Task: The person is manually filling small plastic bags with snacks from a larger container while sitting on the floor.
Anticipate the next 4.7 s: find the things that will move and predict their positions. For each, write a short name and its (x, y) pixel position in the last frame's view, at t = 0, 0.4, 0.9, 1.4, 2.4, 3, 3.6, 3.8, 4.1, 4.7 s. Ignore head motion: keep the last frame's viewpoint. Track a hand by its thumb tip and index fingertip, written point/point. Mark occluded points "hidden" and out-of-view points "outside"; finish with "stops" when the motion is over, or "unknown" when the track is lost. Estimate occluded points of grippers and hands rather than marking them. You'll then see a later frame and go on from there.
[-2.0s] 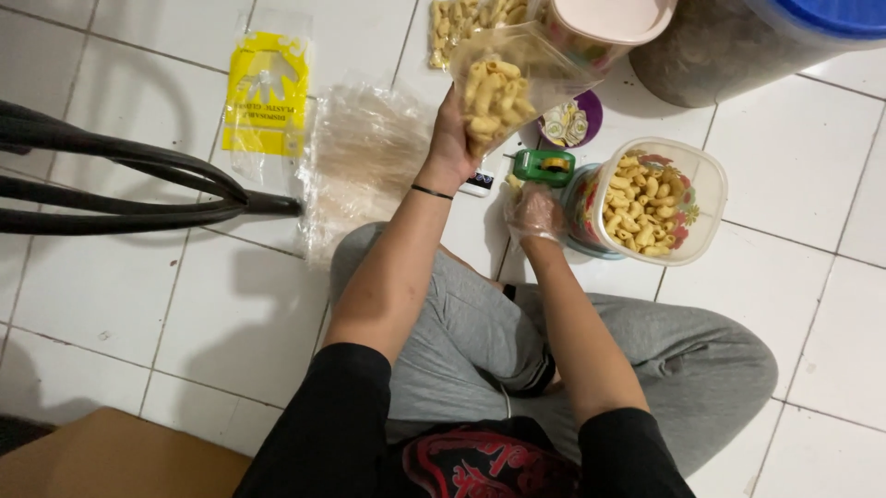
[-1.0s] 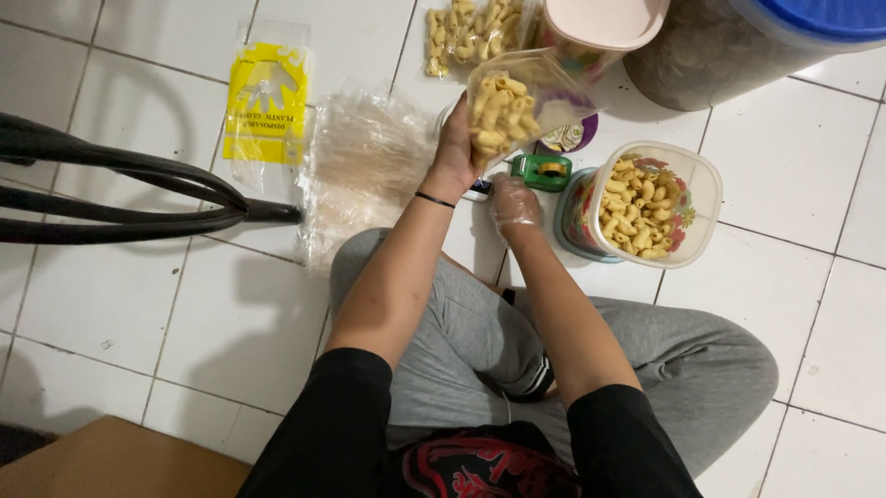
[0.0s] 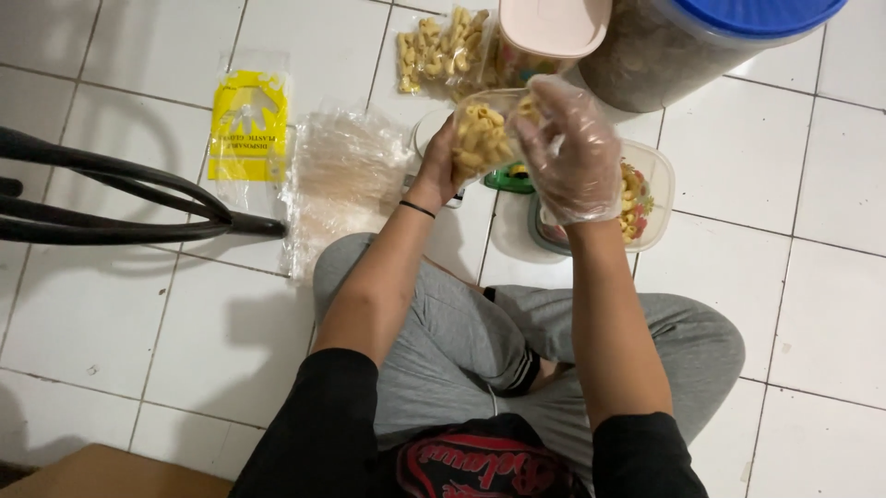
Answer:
clear plastic bag of snacks: (487, 131) (474, 120) (469, 118) (475, 120) (465, 127) (459, 126) (466, 118) (463, 118) (461, 123) (451, 133)
yellow snack piece: (526, 107) (492, 231) (492, 231) hidden hidden hidden hidden hidden hidden hidden
left hand: (458, 109)/(484, 117) (437, 103)/(463, 109) (433, 99)/(458, 105) (439, 97)/(465, 107) (433, 105)/(455, 114) (424, 97)/(448, 113) (426, 102)/(449, 111) (426, 102)/(449, 110) (426, 101)/(449, 111) (419, 111)/(446, 113)
right hand: (522, 112)/(536, 84) (553, 178)/(565, 152) (464, 255)/(450, 231) (463, 256)/(467, 241) (554, 185)/(559, 174) (502, 204)/(506, 177) (489, 197)/(489, 179) (490, 215)/(475, 195) (484, 212)/(492, 198) (478, 147)/(498, 102)

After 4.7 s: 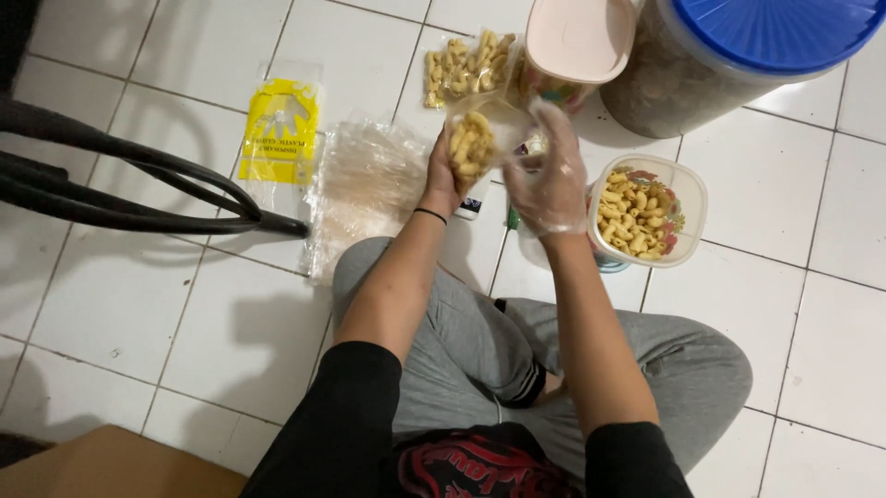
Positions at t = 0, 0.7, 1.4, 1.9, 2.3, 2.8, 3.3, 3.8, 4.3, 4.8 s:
clear plastic bag of snacks: (476, 141) (465, 130) (468, 128) (472, 123) (471, 123) (477, 124) (578, 246) (627, 254) (614, 250) (625, 257)
left hand: (445, 120)/(471, 123) (416, 133)/(423, 153) (433, 129)/(445, 137) (437, 102)/(444, 109) (441, 119)/(442, 128) (476, 168)/(448, 96) (569, 246)/(580, 213) (624, 255)/(620, 238) (624, 233)/(604, 230) (636, 233)/(607, 232)
right hand: (502, 155)/(526, 112) (473, 121)/(473, 116) (500, 106)/(490, 89) (497, 95)/(509, 57) (488, 93)/(508, 50) (491, 142)/(492, 144) (603, 219)/(611, 206) (685, 264)/(789, 256) (629, 262)/(666, 240) (659, 275)/(657, 258)

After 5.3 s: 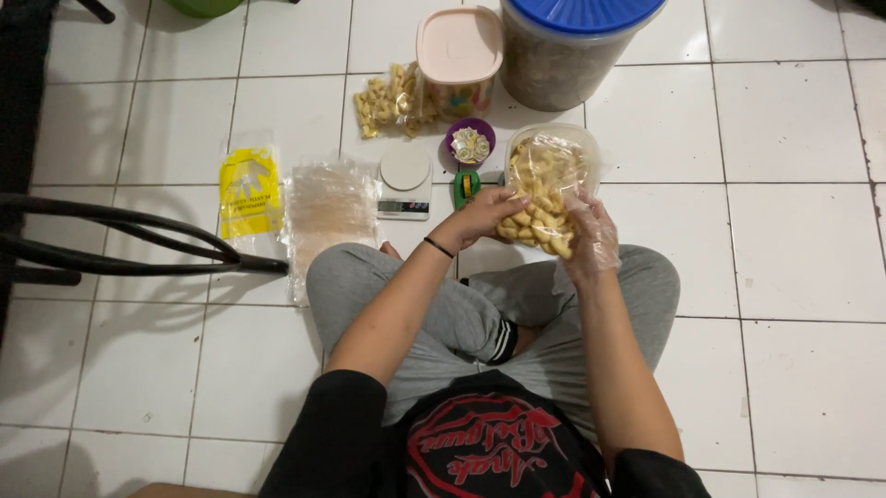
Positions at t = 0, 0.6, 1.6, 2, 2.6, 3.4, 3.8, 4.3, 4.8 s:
clear plastic bag of snacks: (543, 214) (520, 223) (463, 204) (439, 198) (438, 191) (403, 165) stops
left hand: (530, 197)/(523, 203) (507, 208)/(505, 205) (452, 197)/(450, 194) (414, 174)/(421, 179) (399, 176)/(404, 179) (383, 168)/(380, 172) (379, 166)/(382, 169) (378, 170)/(383, 172) (384, 176)/(388, 178)
right hand: (570, 205)/(578, 192) (577, 197)/(589, 199) (488, 188)/(503, 171) (452, 178)/(456, 163) (454, 175)/(451, 169) (425, 157)/(432, 137) (435, 169)/(438, 152) (418, 175)/(427, 156) (406, 161)/(410, 155)

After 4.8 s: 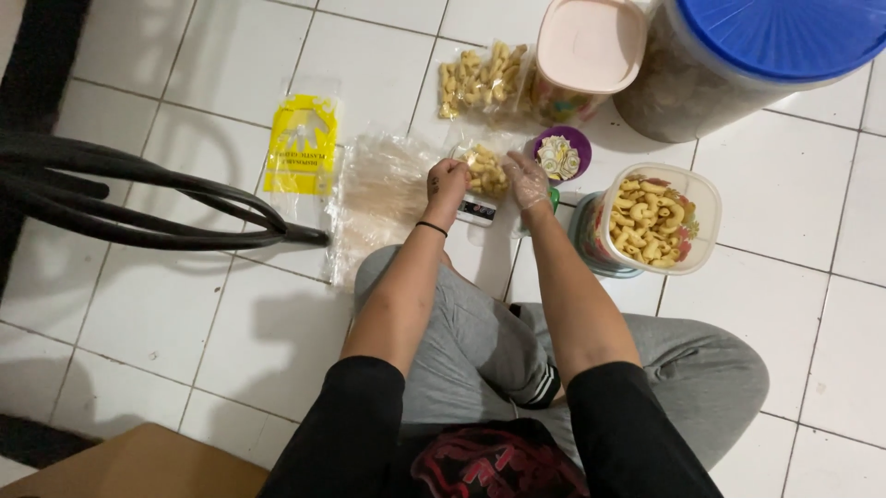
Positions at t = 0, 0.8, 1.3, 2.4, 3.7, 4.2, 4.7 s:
clear plastic bag of snacks: (486, 166) (610, 276) (661, 260) (659, 272) (642, 276) (578, 254) (513, 215)
left hand: (466, 168)/(469, 170) (602, 267)/(599, 244) (662, 257)/(649, 239) (653, 249)/(650, 244) (641, 233)/(653, 233) (574, 211)/(585, 210) (508, 177)/(512, 177)
right hand: (500, 163)/(503, 154) (678, 278)/(674, 271) (704, 280)/(726, 261) (696, 291)/(706, 266) (676, 287)/(681, 275) (632, 246)/(638, 238) (579, 184)/(578, 184)

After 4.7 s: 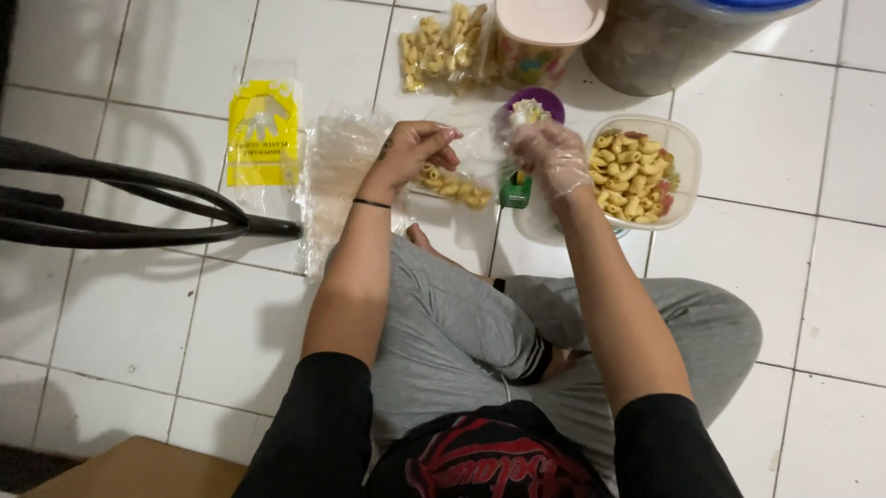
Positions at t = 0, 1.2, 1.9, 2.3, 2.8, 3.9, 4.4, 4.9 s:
clear plastic bag of snacks: (461, 173) (452, 140) (448, 141) (448, 141) (448, 141) (475, 147) (488, 185) (509, 167)
left hand: (450, 134)/(456, 135) (411, 102)/(421, 96) (413, 113)/(391, 112) (425, 124)/(415, 124) (441, 153)/(437, 159) (437, 172)/(428, 181) (483, 149)/(482, 189) (530, 179)/(505, 205)
right hand: (521, 134)/(520, 134) (493, 132)/(495, 136) (483, 126)/(513, 99) (493, 203)/(494, 191) (474, 179)/(482, 158) (501, 147)/(498, 144) (506, 215)/(509, 217) (534, 205)/(524, 213)

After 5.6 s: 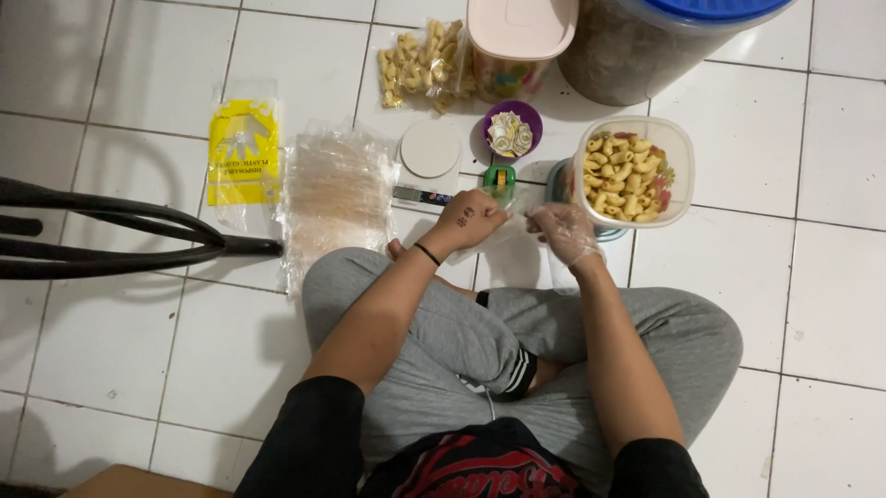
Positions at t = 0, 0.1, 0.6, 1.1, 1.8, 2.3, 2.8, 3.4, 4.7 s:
clear plastic bag of snacks: (512, 208) (513, 207) (499, 193) (463, 153) (467, 146) (466, 151) (463, 146) (465, 154) (430, 148)
left hand: (506, 215)/(476, 225) (502, 209)/(473, 222) (456, 146)/(462, 176) (440, 136)/(462, 150) (436, 118)/(456, 138) (434, 119)/(452, 142) (426, 118)/(450, 133) (442, 131)/(456, 155) (395, 114)/(402, 138)
right hand: (535, 213)/(529, 224) (537, 213)/(531, 223) (539, 190)/(531, 191) (546, 108)/(528, 122) (514, 138)/(523, 135) (521, 144)/(532, 140) (562, 103)/(574, 108) (479, 157)/(491, 145) (453, 150)/(451, 139)

